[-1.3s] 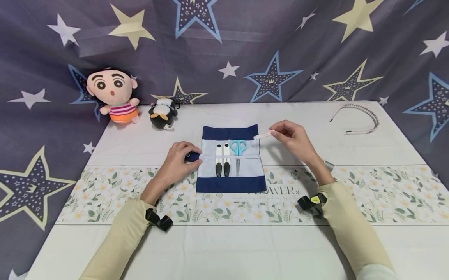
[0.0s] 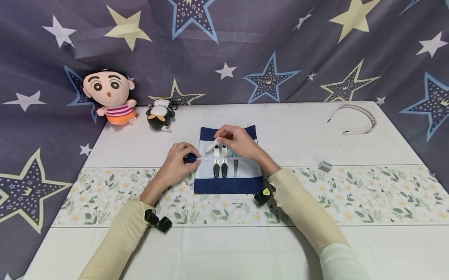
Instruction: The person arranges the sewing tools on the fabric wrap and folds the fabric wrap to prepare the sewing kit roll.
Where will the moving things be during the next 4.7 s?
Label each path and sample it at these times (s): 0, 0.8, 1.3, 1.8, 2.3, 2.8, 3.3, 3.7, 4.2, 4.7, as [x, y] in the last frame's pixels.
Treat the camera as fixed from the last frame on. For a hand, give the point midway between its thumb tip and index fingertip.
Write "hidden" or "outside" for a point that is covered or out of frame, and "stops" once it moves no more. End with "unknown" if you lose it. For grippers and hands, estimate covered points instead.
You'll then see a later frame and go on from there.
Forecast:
small pink and white sewing tool: [212, 146] [208, 148] [206, 150] [205, 149] [204, 150] [204, 151] [205, 150] [203, 153] [203, 157] [203, 158]
right hand: [212, 139] [206, 142] [204, 144] [201, 143] [201, 143] [200, 143] [201, 142] [200, 145] [198, 149] [198, 151]

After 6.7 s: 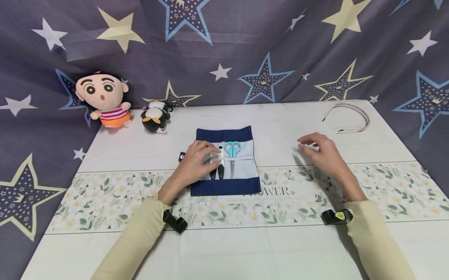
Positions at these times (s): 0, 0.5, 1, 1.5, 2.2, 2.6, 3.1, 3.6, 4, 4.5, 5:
small silver-gray thimble: [321, 166] [321, 166] [322, 165] [320, 162] [287, 152] [267, 148] [254, 148] [248, 149] [246, 151] stops
left hand: [216, 157] [228, 157] [233, 157] stops
right hand: [293, 143] [316, 154] [320, 165] [318, 162] [284, 153] [264, 148] [251, 146] [245, 146] [242, 147] [240, 147] [241, 153]

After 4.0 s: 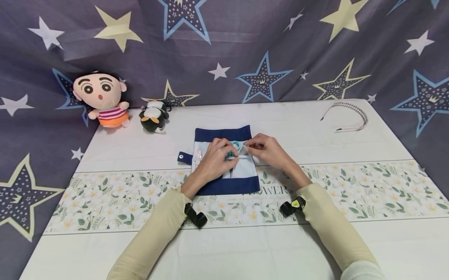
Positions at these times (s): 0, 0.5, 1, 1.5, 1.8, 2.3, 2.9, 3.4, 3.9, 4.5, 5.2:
navy and light blue fabric wrap: [224, 161] [224, 161] [224, 161] [224, 161] [224, 161] [224, 161] [224, 161] [224, 161] [223, 161] [223, 159] [236, 155]
small pink and white sewing tool: [199, 156] [199, 156] [199, 156] [199, 156] [199, 156] [199, 156] [199, 156] [199, 156] [199, 156] [202, 147] [231, 134]
small silver-gray thimble: [245, 150] [244, 150] [243, 151] [244, 152] [244, 153] [244, 154] [244, 156] [244, 156] [244, 156] [243, 163] [238, 170]
right hand: [241, 147] [239, 147] [240, 152] [238, 150] [239, 152] [240, 154] [242, 139] [244, 126] [241, 126] [256, 135] [269, 174]

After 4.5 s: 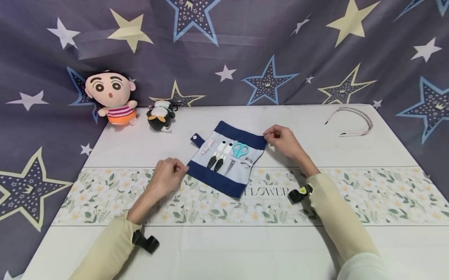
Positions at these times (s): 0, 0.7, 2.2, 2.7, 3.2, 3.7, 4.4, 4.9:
navy and light blue fabric wrap: [227, 159] [240, 155] [239, 151] stops
small pink and white sewing tool: [207, 147] [236, 135] [237, 134] [237, 134] [237, 134] [237, 134] [237, 134] [237, 139]
left hand: [183, 169] [201, 132] [203, 170] [203, 158] [205, 158] [210, 164] [207, 163] [203, 155]
right hand: [260, 136] [273, 175] [266, 170] [264, 156] [262, 155] [261, 160] [264, 162] [265, 155]

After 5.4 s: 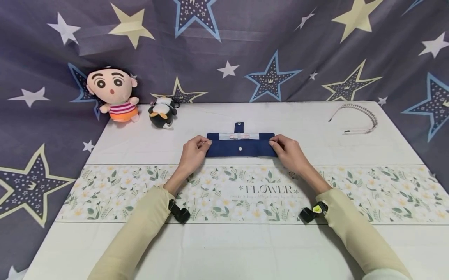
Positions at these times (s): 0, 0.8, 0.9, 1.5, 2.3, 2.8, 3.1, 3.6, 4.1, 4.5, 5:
right hand: [265, 142] [265, 142] [264, 141] [248, 130] [237, 123] [235, 127] [235, 132] [235, 144] [236, 151] stops

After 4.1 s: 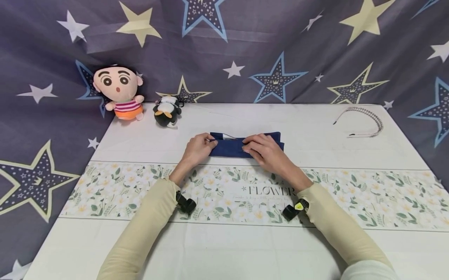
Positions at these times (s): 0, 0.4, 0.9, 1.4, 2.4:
right hand: [240, 151] [240, 154] [240, 154] [275, 144] [274, 148]

